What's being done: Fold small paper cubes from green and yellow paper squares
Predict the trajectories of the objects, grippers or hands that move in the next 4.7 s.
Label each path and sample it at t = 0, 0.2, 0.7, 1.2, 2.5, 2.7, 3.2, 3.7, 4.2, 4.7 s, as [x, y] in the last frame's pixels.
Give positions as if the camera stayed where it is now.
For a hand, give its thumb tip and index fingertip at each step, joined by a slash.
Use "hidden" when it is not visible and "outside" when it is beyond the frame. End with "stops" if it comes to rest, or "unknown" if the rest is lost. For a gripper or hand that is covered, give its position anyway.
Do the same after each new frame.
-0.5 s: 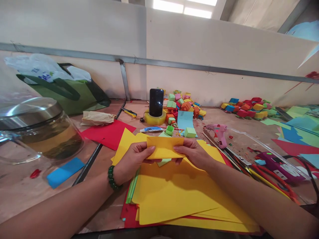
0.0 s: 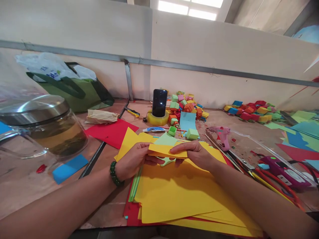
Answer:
small yellow paper piece: [167, 151] [168, 150] [167, 151] [170, 158] [174, 162] [175, 162] [175, 164] [175, 164] [174, 167] [172, 169]
left hand: [162, 149]/[163, 151] [159, 147]/[164, 148] [164, 149]/[161, 154] [173, 166]/[170, 166] [173, 168]/[169, 176] [173, 170]/[167, 175] [174, 172]/[166, 179] [175, 169]/[165, 177] [178, 168]/[163, 174] [176, 174]/[167, 176]
right hand: [179, 156]/[171, 152] [185, 158]/[174, 156] [185, 157]/[175, 157] [169, 169]/[172, 169] [175, 175]/[180, 172] [176, 177]/[183, 173] [176, 179]/[182, 174] [176, 178]/[184, 175] [174, 182]/[180, 176] [176, 176]/[178, 169]

